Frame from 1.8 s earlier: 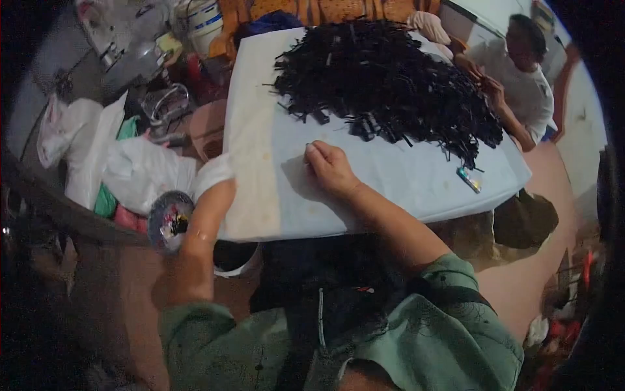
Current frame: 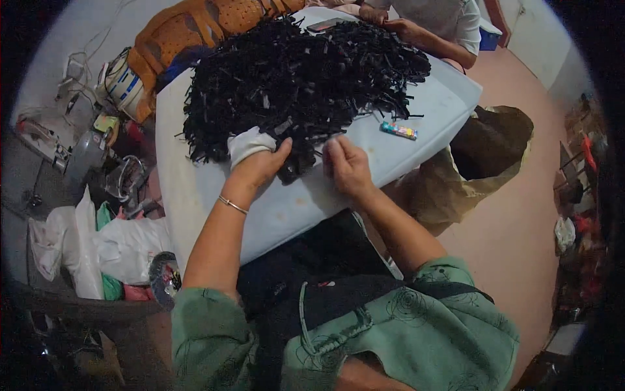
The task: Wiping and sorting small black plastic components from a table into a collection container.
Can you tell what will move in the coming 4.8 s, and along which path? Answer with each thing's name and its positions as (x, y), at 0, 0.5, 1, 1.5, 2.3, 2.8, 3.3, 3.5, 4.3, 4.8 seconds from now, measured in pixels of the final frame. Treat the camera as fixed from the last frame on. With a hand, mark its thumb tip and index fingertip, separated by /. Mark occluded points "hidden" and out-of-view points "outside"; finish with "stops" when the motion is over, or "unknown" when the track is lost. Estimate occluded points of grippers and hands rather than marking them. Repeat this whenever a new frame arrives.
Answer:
white cloth: (250, 145) (238, 195) (214, 185) (234, 215) (212, 239) (255, 268) (244, 266) (250, 268) (254, 264) (255, 263)
black plastic component: hidden hidden hidden (251, 202) (285, 213) (279, 257) (263, 265) (260, 270) (264, 255) (266, 250)
bunch of black plastic components: (291, 152) (281, 174) (267, 173) hidden hidden hidden hidden hidden hidden hidden
left hand: (290, 142)/(276, 137) (272, 185)/(263, 181) (246, 188)/(236, 169) (252, 206)/(248, 193) (232, 225)/(226, 211) (285, 279)/(279, 252) (274, 268)/(271, 253) (279, 267)/(276, 254) (273, 254)/(265, 239) (274, 252)/(267, 239)
right hand: (328, 145)/(324, 157) (339, 167)/(340, 167) (321, 166)/(328, 160) (275, 202)/(268, 186) (284, 224)/(291, 214) (283, 270)/(283, 250) (274, 271)/(282, 260) (271, 255)/(285, 247) (272, 245)/(278, 256) (272, 243)/(277, 253)

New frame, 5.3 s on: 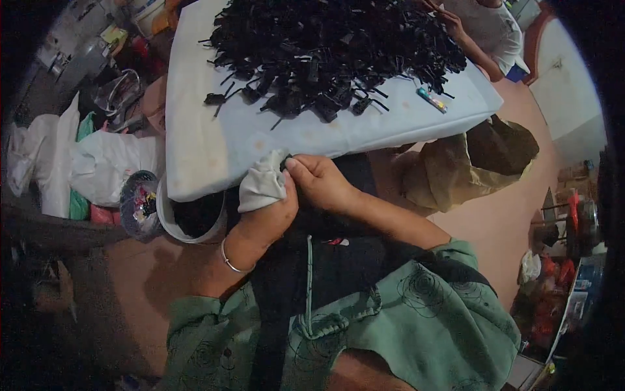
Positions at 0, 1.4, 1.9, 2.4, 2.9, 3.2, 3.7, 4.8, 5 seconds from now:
white cloth: (263, 182) (256, 176) (179, 158) (205, 143) (210, 137) (217, 133) (231, 112) (225, 122) (223, 122)
black plastic component: (285, 163) (275, 165) (193, 136) (207, 134) stops
black plastic component: hidden hidden hidden hidden hidden (266, 118) (266, 103) (254, 106) (252, 107)
left hand: (284, 173)/(281, 155) (276, 180)/(277, 169) (206, 142)/(193, 120) (236, 134)/(228, 138) (236, 130)/(215, 148) (240, 127)/(224, 147) (254, 110)/(250, 117) (242, 111)/(232, 104) (244, 113)/(236, 105)
right hand: (287, 162)/(288, 180) (280, 169)/(287, 181) (296, 111)/(308, 104) (271, 117)/(276, 110) (267, 122)/(280, 117) (268, 125)/(279, 117) (269, 110)/(277, 109) (270, 111)/(275, 120) (268, 112)/(274, 119)

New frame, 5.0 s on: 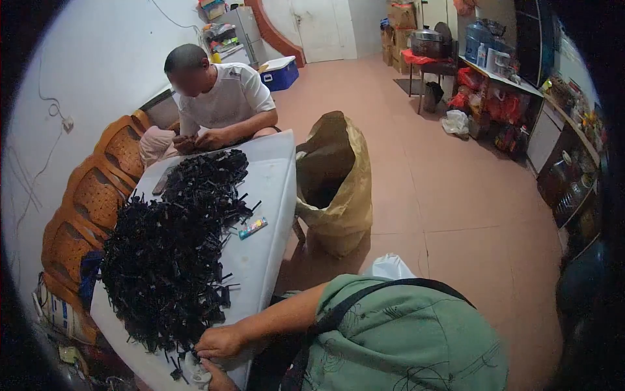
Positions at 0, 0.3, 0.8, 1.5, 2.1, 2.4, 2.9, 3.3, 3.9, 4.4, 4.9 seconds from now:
white cloth: (196, 372) (199, 372) (202, 365) (193, 369) (202, 357) (203, 373) outside (158, 370) (202, 375) (204, 376) (208, 382)
black plastic component: (195, 354) (195, 354) (186, 363) (192, 359) (201, 347) (201, 363) hidden hidden hidden hidden hidden
left hand: (198, 357)/(190, 356) (200, 357)/(191, 357) (192, 367)/(198, 365) (201, 360)/(200, 362) (212, 353)/(212, 349) (205, 364)/(200, 357) (185, 386)/(176, 376) (176, 374)/(182, 382) (212, 368)/(198, 362) (220, 372)/(215, 363) (209, 373)/(204, 367)
right hand: (201, 357)/(210, 353) (198, 356)/(207, 353) (213, 365)/(210, 359) (201, 359)/(209, 355) (206, 351)/(212, 350) (205, 359)/(213, 356) (223, 337)/(222, 332) (229, 344)/(226, 337) (209, 357)/(212, 351) (234, 383)/(233, 369) (223, 368)/(232, 362)

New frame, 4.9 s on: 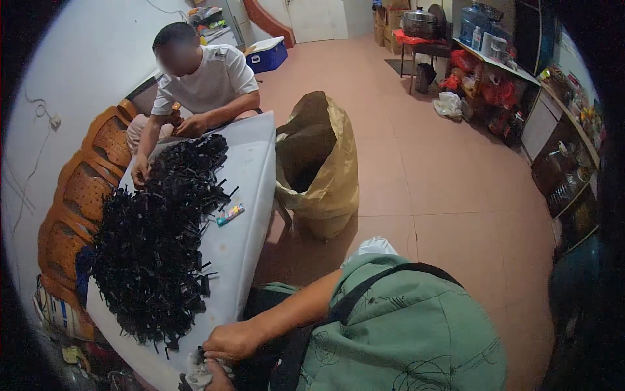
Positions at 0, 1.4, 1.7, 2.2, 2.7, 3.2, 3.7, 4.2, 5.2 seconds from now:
white cloth: (198, 372) (220, 367) (207, 374) (219, 356) (216, 352) (204, 343) (208, 352) (226, 358) (215, 356)
black plastic component: (200, 355) (214, 356) (200, 368) (177, 387) stops
black plastic component: hidden hidden hidden (202, 285) (196, 292) (196, 339) (195, 349) (200, 354) (204, 351)
left hand: (199, 362)/(194, 357) (228, 358)/(221, 351) (213, 363)/(202, 352) (226, 340)/(216, 332) (225, 338)/(216, 330) (211, 326)/(192, 318) (213, 333)/(200, 327) (210, 350)/(216, 333) (222, 340)/(218, 333)
right hand: (208, 358)/(217, 352) (223, 356)/(231, 353) (220, 327)/(223, 323) (221, 285)/(212, 272) (209, 287)/(205, 274) (205, 320)/(207, 320) (218, 337)/(204, 330) (212, 328)/(211, 329) (214, 330)/(222, 325)

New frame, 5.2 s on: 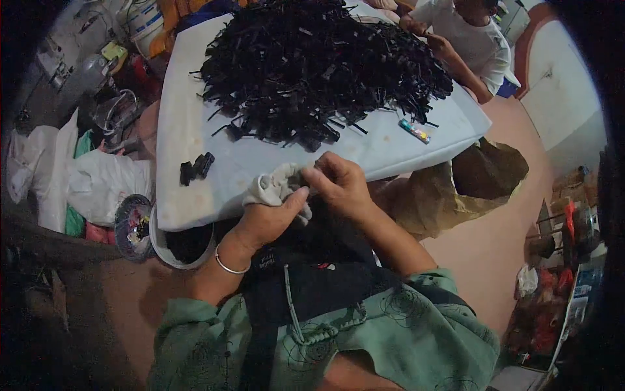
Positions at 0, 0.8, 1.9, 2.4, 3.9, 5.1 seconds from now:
white cloth: (273, 188) (256, 170) (256, 175) (235, 178) (256, 173) (271, 188)
black plastic component: (298, 180) (277, 162) (276, 168) (199, 160) stops
black plastic component: hidden hidden hidden (323, 149) (277, 161) (291, 179)
left hand: (303, 188)/(307, 179) (282, 172)/(281, 158) (275, 182)/(279, 165) (260, 169)/(262, 168) (280, 171)/(280, 159) (290, 192)/(292, 179)
right hand: (308, 172)/(317, 177) (308, 189)/(307, 184) (313, 159)/(314, 169) (335, 154)/(329, 137) (302, 183)/(301, 180) (291, 182)/(298, 190)

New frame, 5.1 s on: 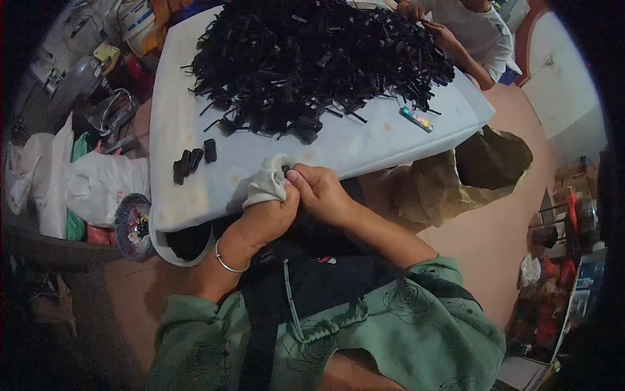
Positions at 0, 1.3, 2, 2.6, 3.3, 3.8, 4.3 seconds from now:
white cloth: (268, 182) (259, 168) (264, 182) (260, 176) (263, 182) stops
black plastic component: (287, 172) (207, 161) stops
black plastic component: hidden (309, 120) (286, 153) (288, 175) (294, 174) (286, 179) (287, 170)
left hand: (287, 185)/(289, 171) (284, 167)/(283, 158) (266, 151)/(281, 152) (290, 182)/(296, 163) (297, 191)/(295, 163) (290, 187)/(285, 166) (289, 182)/(285, 162)
right hand: (288, 175)/(295, 183) (306, 127)/(316, 112) (305, 157)/(300, 141) (301, 185)/(291, 172) (286, 178)/(306, 175) (293, 179)/(298, 189) (290, 174)/(293, 187)

